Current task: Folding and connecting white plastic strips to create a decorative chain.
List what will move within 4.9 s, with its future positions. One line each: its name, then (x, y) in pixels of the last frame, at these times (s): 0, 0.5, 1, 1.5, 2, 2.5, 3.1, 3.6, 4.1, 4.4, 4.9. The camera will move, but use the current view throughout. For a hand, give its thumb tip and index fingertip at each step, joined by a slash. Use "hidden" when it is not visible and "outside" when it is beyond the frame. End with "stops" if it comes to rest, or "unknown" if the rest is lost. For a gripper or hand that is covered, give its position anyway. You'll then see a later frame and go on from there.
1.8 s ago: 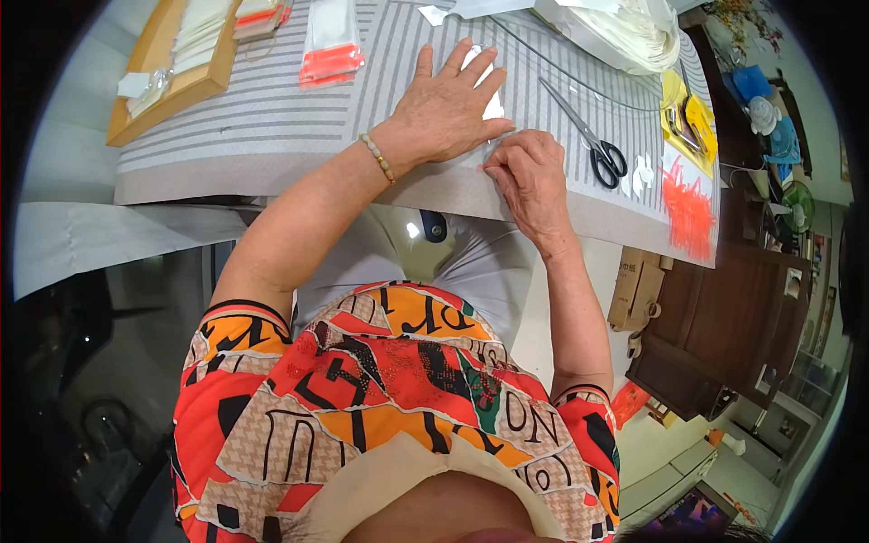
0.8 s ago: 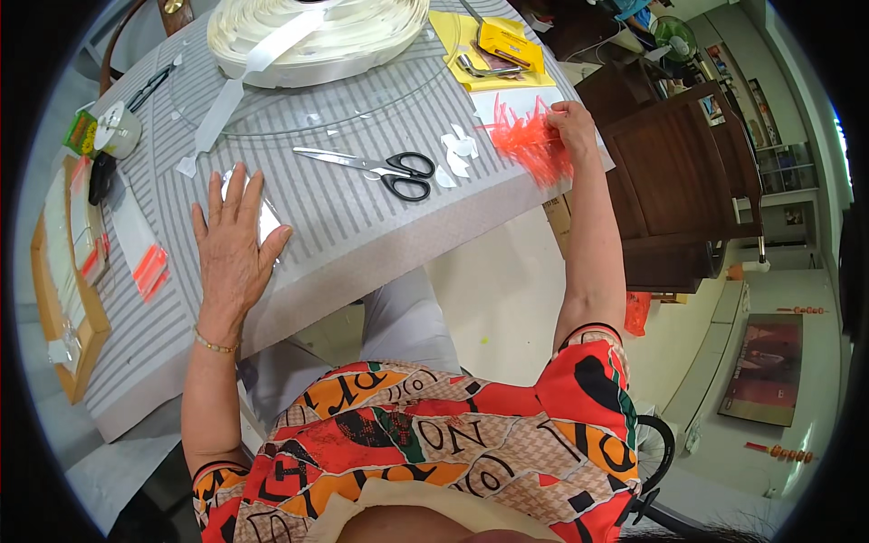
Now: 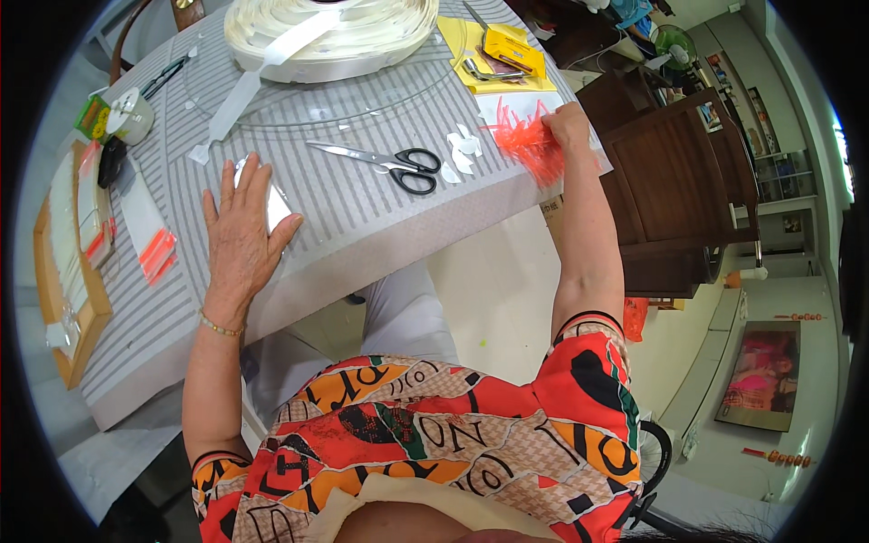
clear packet of folded white strips: (274, 204) (274, 204) (283, 223) (280, 237) (318, 283) (317, 289) (317, 293) (310, 287) (311, 294) (307, 300) (292, 301)
left hand: (302, 214)/(269, 167) (220, 327)/(210, 304) (227, 355)/(224, 356) (235, 367)/(230, 371) (270, 395)/(268, 395) (268, 382)/(267, 382) (275, 374)/(275, 371) (276, 368)/(279, 364) (276, 366)/(280, 363) (275, 367)/(285, 369) (278, 366)/(289, 374)
right hand: (550, 119)/(561, 119) (294, 358)/(266, 327) (277, 367)/(246, 343) (263, 358)/(257, 354) (297, 382)/(298, 385) (300, 379)/(303, 383) (306, 374)/(309, 378) (311, 364)/(314, 363) (302, 354)/(305, 355) (301, 355)/(305, 358) (301, 367)/(305, 368)

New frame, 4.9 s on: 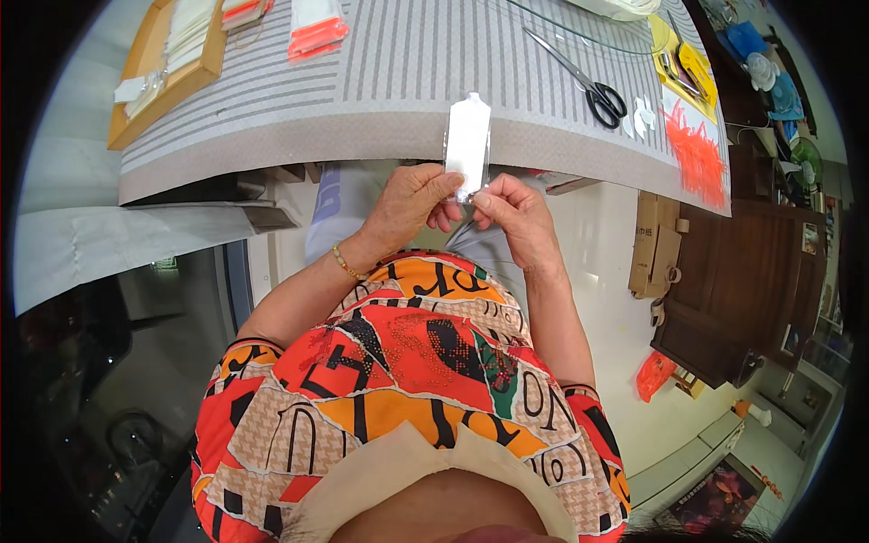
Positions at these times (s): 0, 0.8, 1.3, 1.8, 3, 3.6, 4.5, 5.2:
clear packet of folded white strips: (467, 145) (397, 155) (85, 95) (117, 111) stops
long notched white plastic strip: outside outside outside outside hidden (333, 242) (319, 253) (276, 319)
left hand: (458, 182)/(459, 201) (341, 214)/(346, 222) (74, 110)/(80, 111) (101, 94)/(101, 82) (162, 9)/outside (333, 250)/(369, 250) (320, 278)/(351, 255) (272, 351)/(310, 345)
right hand: (479, 198)/(482, 203) (389, 206)/(389, 209) (359, 203)/(349, 177) (427, 180)/(416, 165) unknown

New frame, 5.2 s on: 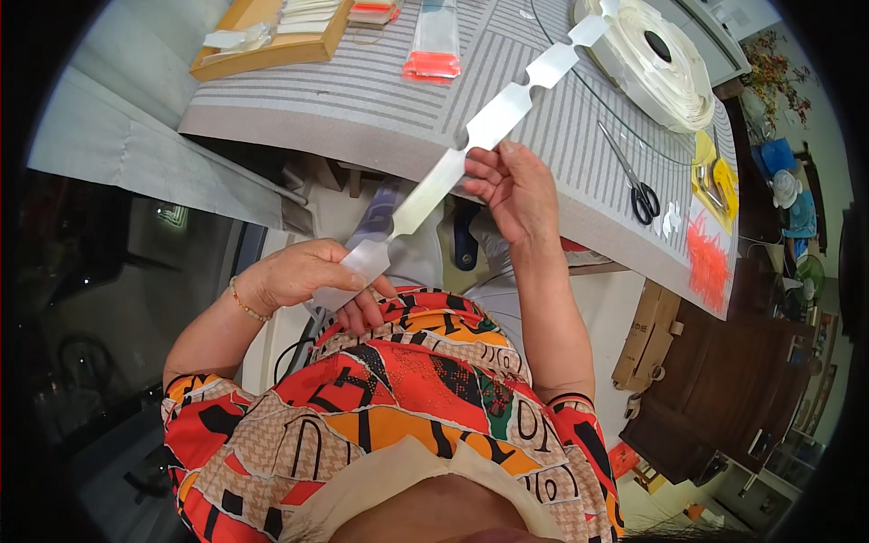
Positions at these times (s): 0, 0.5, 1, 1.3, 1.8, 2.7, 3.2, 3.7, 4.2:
long notched white plastic strip: (356, 269) (356, 277) (340, 306) (357, 268) (457, 255) (388, 284) (348, 274) (445, 255) (437, 254)
left hand: (360, 286)/(387, 295) (365, 285)/(385, 292) (348, 314)/(367, 320) (367, 258)/(385, 266) (445, 221)/(476, 247) (411, 291)/(434, 301) (367, 265)/(382, 272) (446, 247)/(465, 248) (440, 241)/(463, 253)
right hand: (504, 144)/(488, 143) (496, 199)/(483, 198) (456, 195)/(447, 197) (461, 230)/(456, 237) (454, 287)/(452, 292) (516, 189)/(493, 188) (471, 224)/(459, 219) (438, 285)/(430, 283) (432, 288)/(423, 280)

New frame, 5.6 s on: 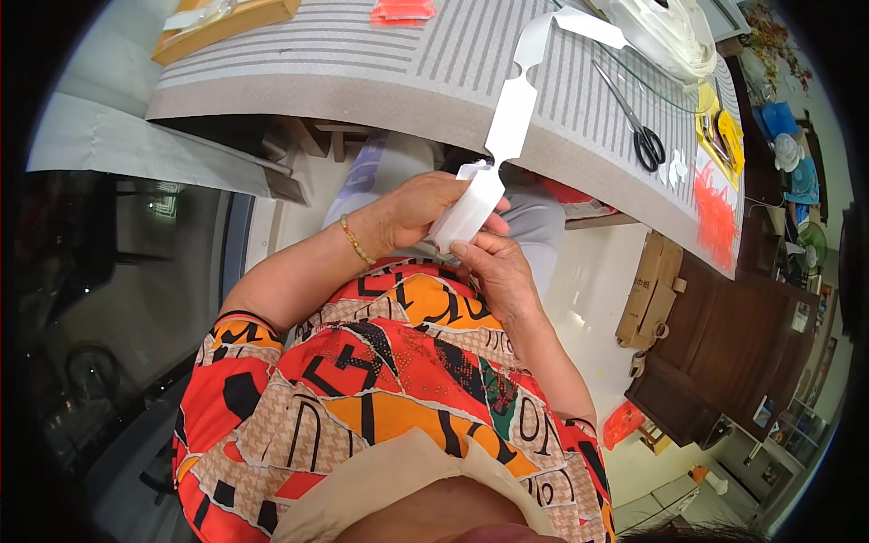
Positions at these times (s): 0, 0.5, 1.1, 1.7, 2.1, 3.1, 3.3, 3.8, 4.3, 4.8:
long notched white plastic strip: (468, 209) (453, 215) (450, 218) (599, 232) (652, 248) (682, 258) (687, 252) (830, 176) hidden (352, 284)
left hand: (482, 189)/(500, 206) (475, 204)/(492, 221) (472, 207)/(485, 225) (600, 226)/(606, 233) (663, 247)/(663, 257) (695, 262)/(696, 272) (700, 264)/(699, 270) unknown
right hand: (456, 250)/(447, 240) (518, 220)/(507, 222) (586, 143)/(579, 147) (597, 267)/(594, 267) (641, 274)/(636, 273) (659, 281)/(655, 285) (661, 280)/(659, 279) (737, 238)/(735, 233) (699, 221)/(693, 218) (481, 223)/(464, 207)

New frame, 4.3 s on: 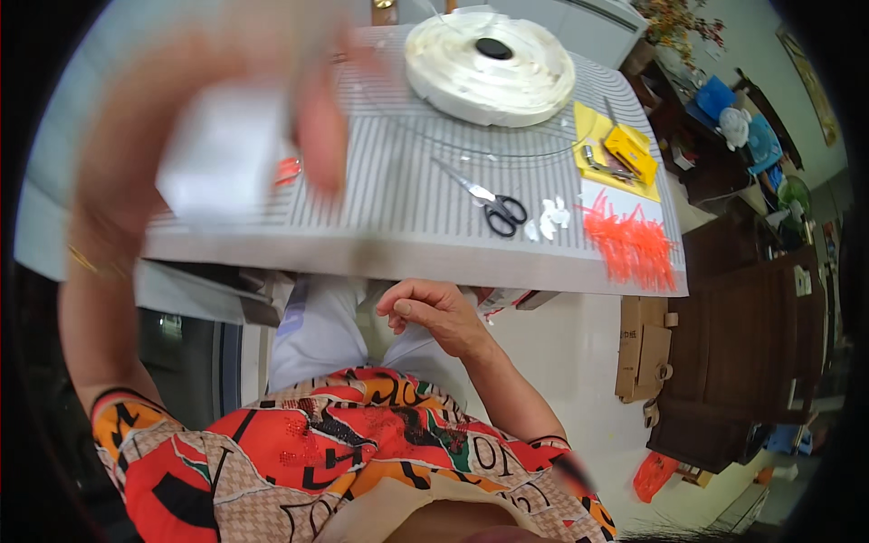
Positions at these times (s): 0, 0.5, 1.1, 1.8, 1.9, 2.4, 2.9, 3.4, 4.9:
long notched white plastic strip: (225, 152) (224, 402) (217, 402) (300, 347) (303, 346) (307, 349) (324, 335) (324, 337) (309, 356)
left hand: (431, 152)/(462, 175) (229, 399)/(243, 405) (225, 397)/(239, 404) (297, 337)/(316, 341) (300, 340)/(321, 344) (304, 346)/(325, 349) (319, 352)/(331, 348) (321, 345)/(328, 337) (319, 358)/(325, 367)
right hand: (403, 306)/(389, 308) (274, 356)/(271, 347) (259, 338)/(259, 339) (304, 372)/(302, 364) (305, 374)/(303, 364) (308, 372)/(306, 364) (318, 341)/(330, 336) (309, 330)/(311, 319) (306, 346)/(310, 327)

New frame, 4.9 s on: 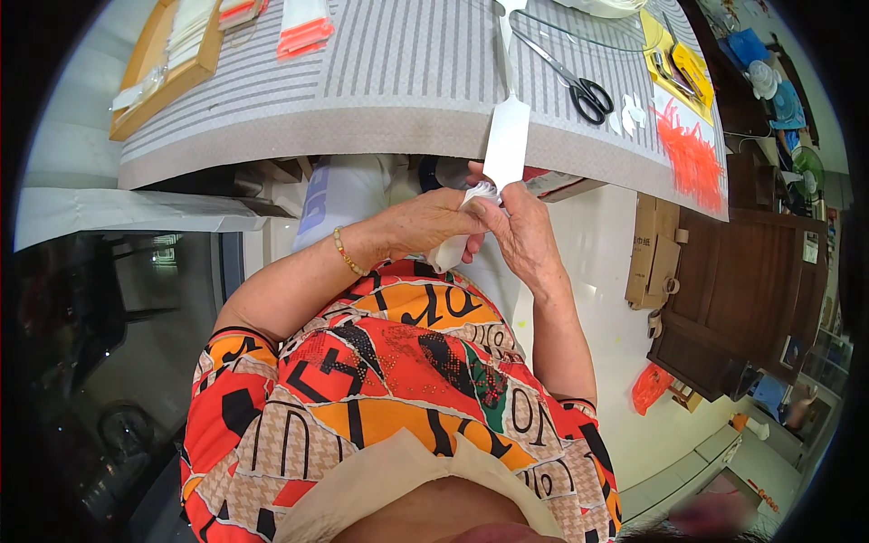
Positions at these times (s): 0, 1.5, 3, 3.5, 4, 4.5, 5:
long notched white plastic strip: (464, 223) (450, 229) (450, 217) (445, 239) (450, 216) (447, 194) (452, 178)
left hand: (479, 226)/(482, 239) (475, 225)/(476, 240) (478, 209)/(485, 224) (476, 229)/(485, 245) (480, 201)/(491, 214) (472, 171)/(496, 177) (476, 151)/(500, 165)
right hand: (474, 205)/(470, 180) (480, 201)/(462, 187) (488, 198)/(460, 184) (483, 191)/(447, 178) (477, 195)/(456, 186) (514, 185)/(526, 152) (444, 215)/(431, 194)

